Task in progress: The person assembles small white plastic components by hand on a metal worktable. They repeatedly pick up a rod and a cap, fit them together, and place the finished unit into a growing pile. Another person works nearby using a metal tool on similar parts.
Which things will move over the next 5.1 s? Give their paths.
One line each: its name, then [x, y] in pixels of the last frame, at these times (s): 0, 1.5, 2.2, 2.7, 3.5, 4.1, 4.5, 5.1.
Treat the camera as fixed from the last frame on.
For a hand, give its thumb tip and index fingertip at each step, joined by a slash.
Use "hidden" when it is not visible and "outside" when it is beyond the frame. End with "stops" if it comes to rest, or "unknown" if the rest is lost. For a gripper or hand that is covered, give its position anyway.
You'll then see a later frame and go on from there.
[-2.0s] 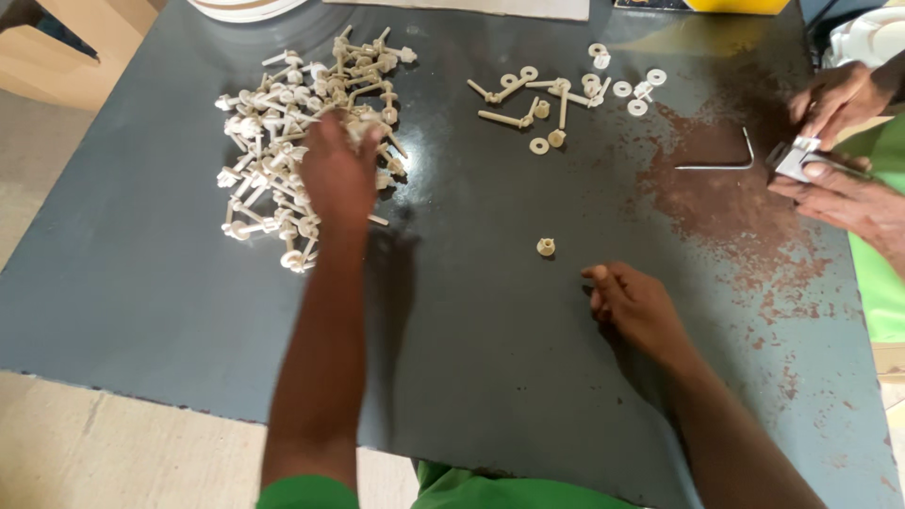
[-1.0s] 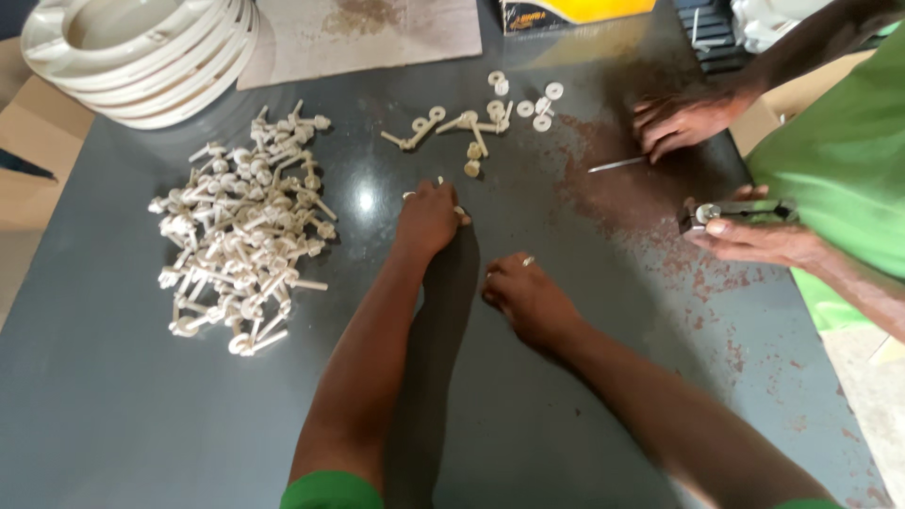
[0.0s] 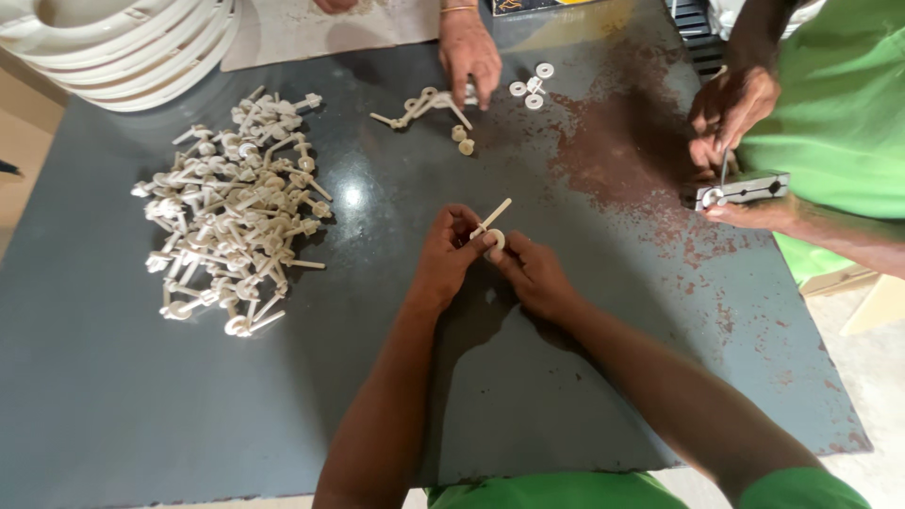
white L-shaped plastic rod: [489, 221] [499, 234] [491, 230] [492, 230] [485, 263] [497, 274] [496, 279] [495, 287]
white plastic washer: [495, 239] [478, 236] [465, 230] [463, 230] [458, 261] [469, 270] hidden hidden
white plastic cap nut: hidden [535, 243] [536, 230] [522, 226] [518, 265] [531, 278] [528, 279] [527, 289]
left hand: [487, 233]/[476, 219] [497, 242]/[500, 235] [486, 236]/[480, 236] [484, 235]/[479, 235] [481, 267]/[478, 267] [489, 276]/[484, 276] [493, 277]/[491, 279] [496, 278]/[496, 278]
right hand: [495, 253]/[502, 253] [501, 262]/[519, 226] [516, 243]/[520, 225] [531, 229]/[517, 214] [530, 280]/[527, 250] [540, 292]/[533, 278] [531, 296]/[531, 286] [536, 300]/[532, 280]

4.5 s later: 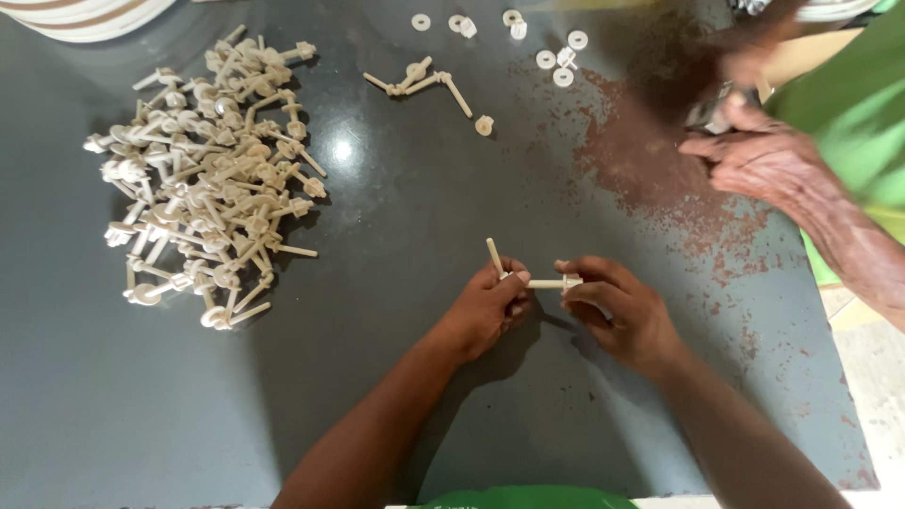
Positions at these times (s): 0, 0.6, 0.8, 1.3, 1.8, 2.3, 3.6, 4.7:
white L-shaped plastic rod: [534, 284] [530, 288] [535, 278] [537, 278] [539, 281] [536, 278] [540, 277] [520, 261]
white plastic cap nut: [571, 286] [564, 291] [566, 282] [568, 280] [568, 287] [570, 280] [573, 282] [549, 262]
left hand: [523, 276]/[521, 277] [525, 276]/[524, 275] [520, 267]/[519, 268] [523, 267]/[516, 266] [527, 271]/[520, 272] [524, 267]/[522, 270] [527, 271]/[518, 271] [510, 255]/[504, 256]
right hand: [569, 302]/[572, 292] [570, 303]/[567, 281] [596, 264]/[567, 282] [568, 280]/[561, 278] [563, 288]/[561, 266] [564, 297]/[562, 281] [567, 296]/[571, 271] [620, 264]/[604, 253]

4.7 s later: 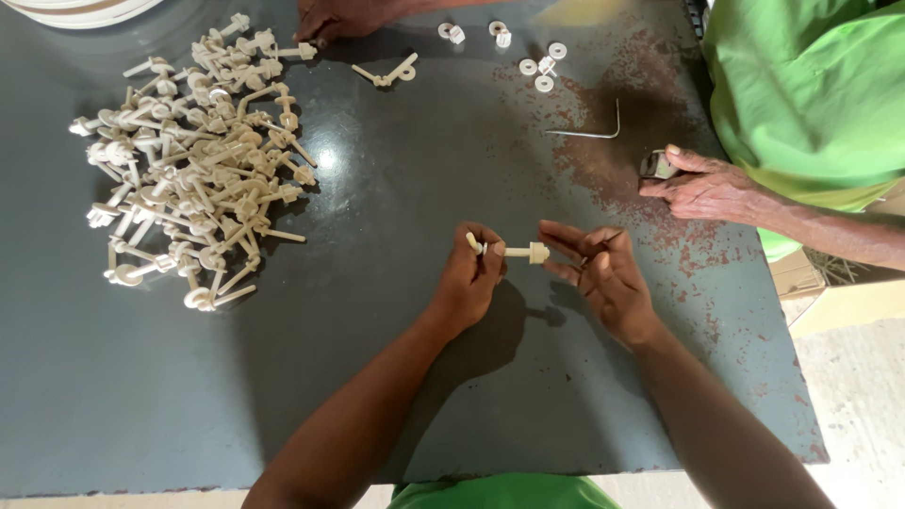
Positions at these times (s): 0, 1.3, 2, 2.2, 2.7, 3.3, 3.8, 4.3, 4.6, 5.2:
white L-shaped plastic rod: [509, 252] [523, 267] [395, 234] [265, 209] hidden hidden hidden hidden hidden hidden
white plastic cap nut: [537, 253] [545, 270] [421, 228] [272, 214] hidden hidden hidden hidden hidden hidden
white L-shaped plastic rod: [386, 79] [386, 79] [386, 79] [386, 79] [396, 89] [432, 192] [492, 224] [518, 211] stops
white plastic washer: [406, 72] [406, 72] [406, 72] [406, 72] [406, 72] [406, 72] [406, 72] [406, 72] [406, 72] [540, 301]
left hand: [500, 245]/[494, 247] [513, 268]/[508, 258] [392, 241]/[387, 236] [258, 211]/[260, 188] [213, 240]/[191, 174] [403, 223]/[394, 202] [473, 223]/[477, 215] [494, 217]/[505, 200] [491, 221]/[497, 201] [495, 216]/[506, 208]
right hand: [604, 253]/[590, 243] [548, 273]/[538, 263] [444, 183]/[446, 222] [390, 120]/[396, 73] [401, 84]/[424, 47] [463, 187]/[454, 179] [543, 239]/[538, 212] [558, 269]/[551, 252] [571, 246]/[561, 232] [544, 311]/[548, 285]

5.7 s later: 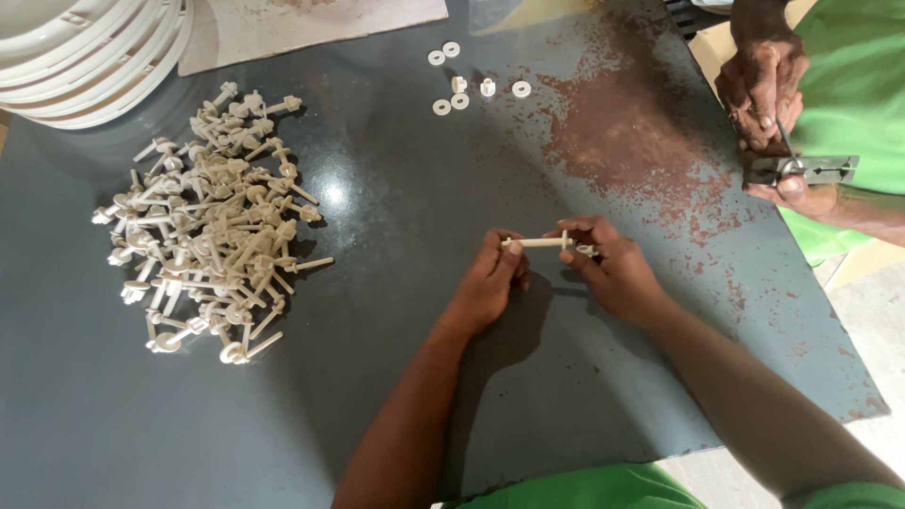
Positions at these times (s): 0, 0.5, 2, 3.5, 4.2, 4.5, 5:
white L-shaped plastic rod: [534, 242] [544, 253] [519, 248] [486, 238] [509, 250] [508, 251] [518, 261]
white plastic washer: [564, 240] [536, 254] [500, 252] [474, 244] [498, 255] [496, 255] [504, 264]
white plastic cap nut: [587, 250] hidden [550, 243] [509, 231] [531, 248] [531, 248] [539, 259]
left hand: [515, 241]/[525, 247] [543, 260]/[546, 243] [516, 254]/[509, 249] [488, 244]/[483, 241] [511, 259]/[505, 252] [509, 259]/[503, 253] [519, 269]/[512, 261]
right hand: [565, 254]/[567, 228] [551, 272]/[542, 233] [632, 232]/[592, 224] [592, 234]/[561, 260] [590, 257]/[555, 250] [563, 264]/[562, 254] [573, 251]/[561, 244]

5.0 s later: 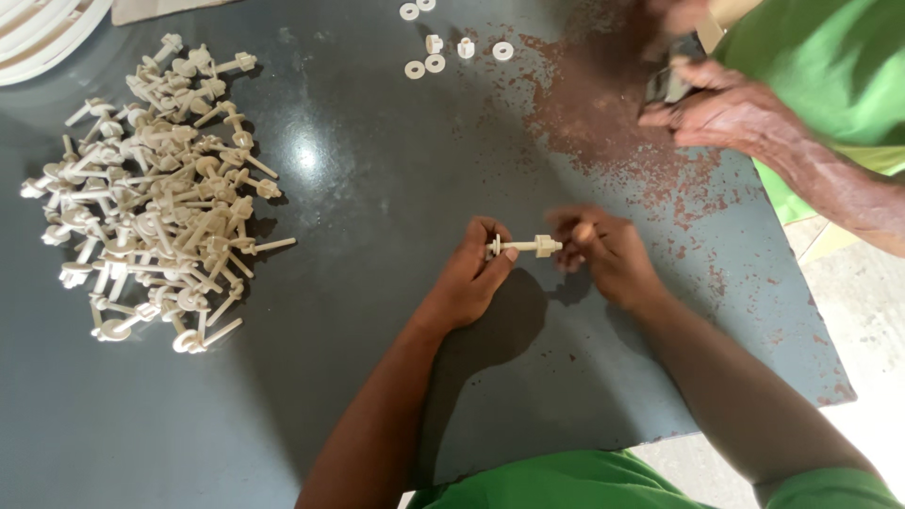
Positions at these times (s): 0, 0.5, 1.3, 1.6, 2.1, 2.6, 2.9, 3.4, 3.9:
left hand: [513, 252]/[505, 243] [521, 256]/[512, 246] [172, 208]/[113, 178] [293, 276]/[256, 257] [327, 274]/[319, 275] [322, 272]/[316, 275] [317, 275]/[312, 276] [303, 279]/[299, 279] [302, 280]/[298, 282]
right hand: [568, 233]/[555, 225] [557, 266]/[556, 233] [536, 277]/[539, 268] [522, 266]/[529, 257] [523, 260]/[530, 252] [525, 263]/[530, 256] [524, 263]/[531, 259] [518, 266]/[526, 263] [519, 270]/[529, 265]

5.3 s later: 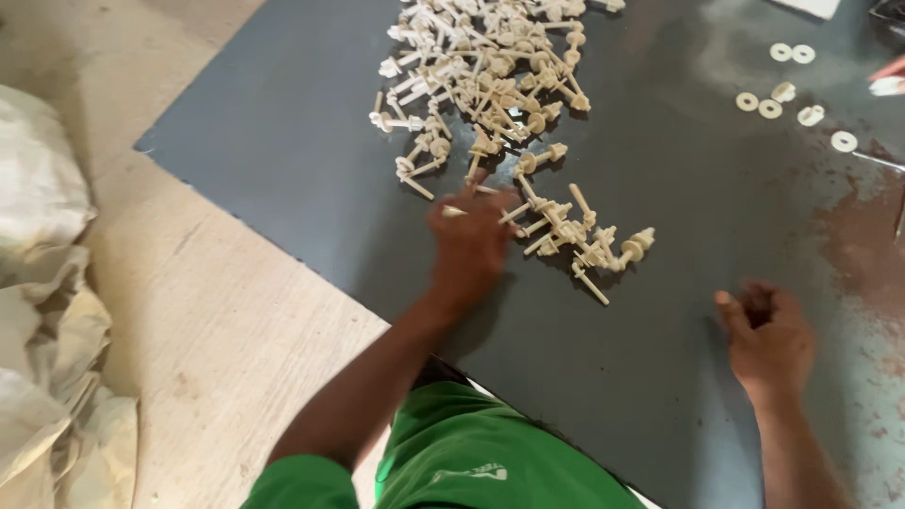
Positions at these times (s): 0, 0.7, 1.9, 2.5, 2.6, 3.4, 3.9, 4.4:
white plastic bolt with nut: [590, 263] [511, 272] [491, 244] [463, 250] stops
left hand: [511, 230]/[512, 194] [481, 234]/[492, 206] [461, 196]/[464, 181] [469, 161]/[484, 133] [461, 150]/[474, 127] [429, 138]/[440, 113] [423, 110]/[433, 103] [444, 117]/[423, 122]
right hand: [720, 295]/[750, 293] [536, 292]/[544, 278] [517, 277]/[524, 245] [519, 187]/[519, 151] [539, 181]/[536, 153] [519, 176]/[523, 131] [526, 149]/[522, 138] [497, 172]/[507, 162]

